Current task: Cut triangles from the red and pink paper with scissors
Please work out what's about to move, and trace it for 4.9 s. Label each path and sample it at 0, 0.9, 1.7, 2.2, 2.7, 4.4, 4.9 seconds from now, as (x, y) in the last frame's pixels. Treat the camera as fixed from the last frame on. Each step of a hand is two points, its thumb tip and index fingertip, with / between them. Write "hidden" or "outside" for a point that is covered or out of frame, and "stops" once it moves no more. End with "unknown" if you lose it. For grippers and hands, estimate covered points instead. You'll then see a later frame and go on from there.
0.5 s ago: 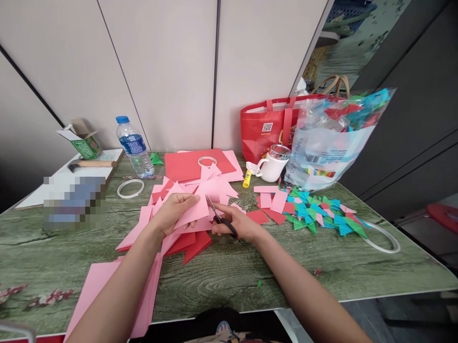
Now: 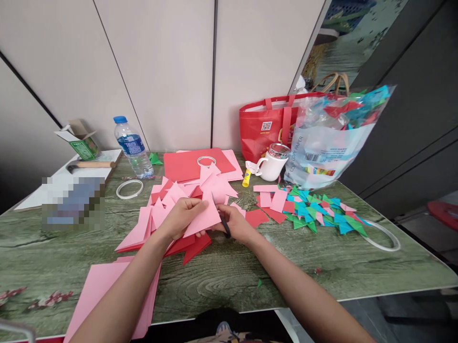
black-handled scissors: (224, 224) (224, 228) (224, 228) (222, 227) (222, 225) (240, 196) (232, 205)
large irregular pink paper piece: (218, 189) (218, 189) (218, 189) (218, 189) (218, 189) (218, 189) (204, 190)
left hand: (214, 204)/(209, 215) (209, 200)/(193, 213) (208, 200)/(193, 213) (211, 205)/(197, 218) (211, 204)/(198, 217) (214, 205)/(216, 198) (202, 195)/(202, 196)
right hand: (207, 230)/(207, 217) (206, 233)/(207, 222) (207, 232)/(209, 223) (207, 230)/(207, 220) (207, 226)/(208, 221) (234, 192)/(238, 187) (218, 205)/(226, 198)

